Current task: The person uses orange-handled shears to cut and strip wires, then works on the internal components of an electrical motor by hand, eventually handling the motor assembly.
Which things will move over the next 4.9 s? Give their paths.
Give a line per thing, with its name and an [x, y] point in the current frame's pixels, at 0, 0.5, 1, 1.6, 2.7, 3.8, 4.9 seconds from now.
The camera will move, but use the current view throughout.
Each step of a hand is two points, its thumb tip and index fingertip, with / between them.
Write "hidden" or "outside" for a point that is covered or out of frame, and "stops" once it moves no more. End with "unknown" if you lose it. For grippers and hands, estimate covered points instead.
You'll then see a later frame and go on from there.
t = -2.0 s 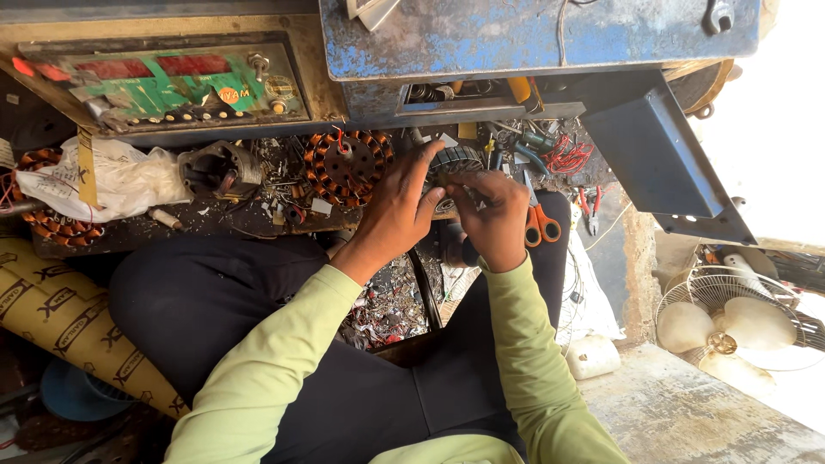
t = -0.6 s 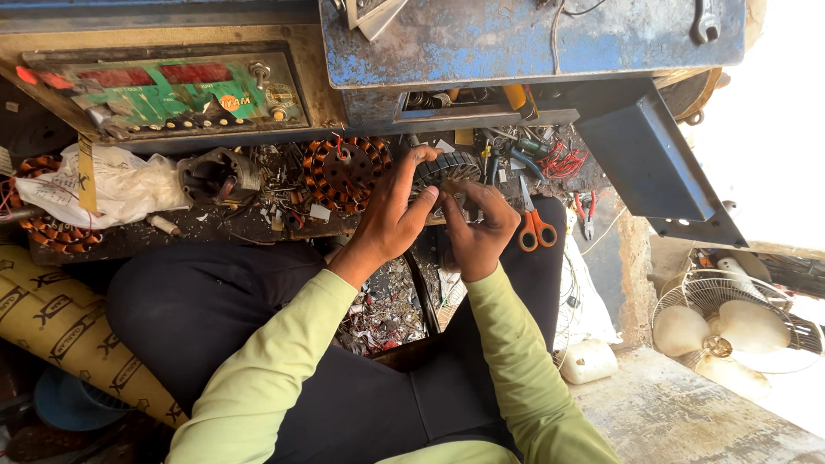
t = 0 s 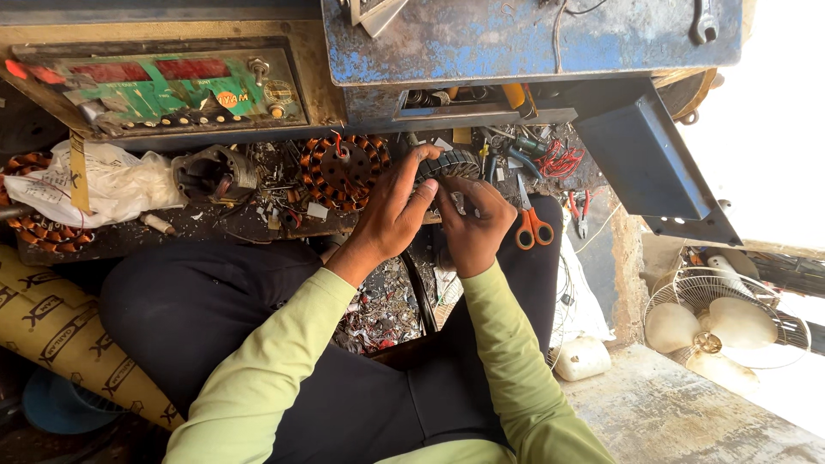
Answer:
left hand: [431, 182]/[434, 150] [439, 194]/[433, 150] [437, 182]/[428, 147] [432, 179]/[414, 134] [441, 179]/[425, 125] [438, 180]/[425, 152] [426, 150]/[410, 137]
right hand: [441, 186]/[448, 177] [447, 194]/[446, 176] [446, 180]/[459, 152] [447, 182]/[454, 155] [452, 183]/[449, 149] [447, 188]/[445, 150] [511, 228]/[531, 196]

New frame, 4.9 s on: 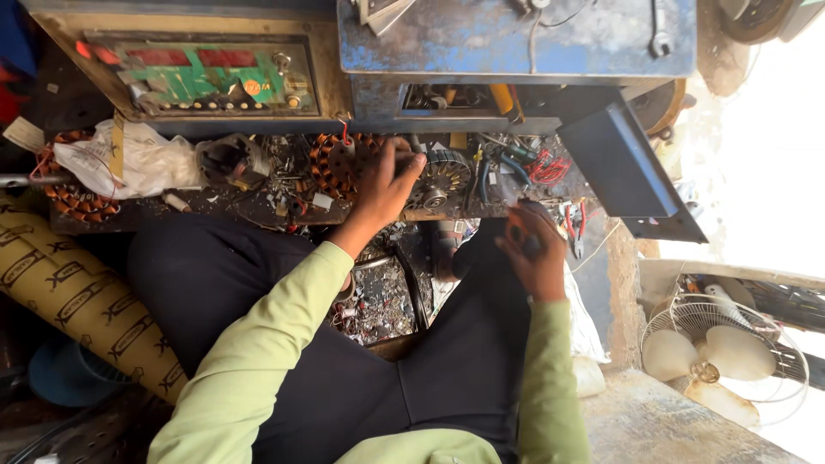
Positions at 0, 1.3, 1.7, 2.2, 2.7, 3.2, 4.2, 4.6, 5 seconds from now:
grey slotted motor stator with shaft: [436, 178] [427, 210] [427, 211] [375, 278] [370, 289] [372, 285] hidden hidden [248, 343]
orange-handled shears: [523, 232] [509, 193] [484, 133] [435, 96] stops
teal-handled pliers: [511, 166] hidden hidden hidden [508, 170] [491, 100] hidden hidden hidden
bundle of red wire: [548, 169] [548, 169] [548, 169] [548, 169] hidden hidden hidden hidden [442, 247]
left hand: [421, 158]/[407, 148] [432, 190]/[408, 176] [427, 216]/[403, 200] [325, 255]/[348, 243] [316, 261]/[353, 248] [308, 260]/[345, 245] [264, 245]/[312, 224] [256, 250]/[305, 230] [206, 340]/[268, 294]
right hand: [500, 233]/[517, 203] [492, 207]/[504, 176] [463, 154]/[483, 122] [482, 180]/[492, 174] [529, 192]/[525, 184] [530, 122]/[524, 118] [414, 231]/[416, 229] [400, 252]/[406, 249] [455, 244]/[452, 247]

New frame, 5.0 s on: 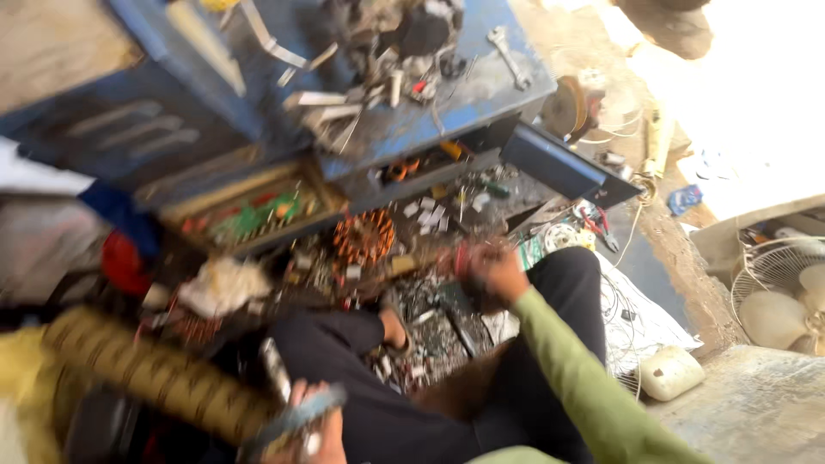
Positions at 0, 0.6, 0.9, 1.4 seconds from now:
grey slotted motor stator with shaft: [297, 423] outside outside outside
left hand: [257, 431]/[302, 369] outside/[271, 457] outside outside/[408, 443]
right hand: [473, 256]/[471, 259] [450, 198]/[444, 185] [466, 189]/[459, 178] [473, 449]/[452, 404]

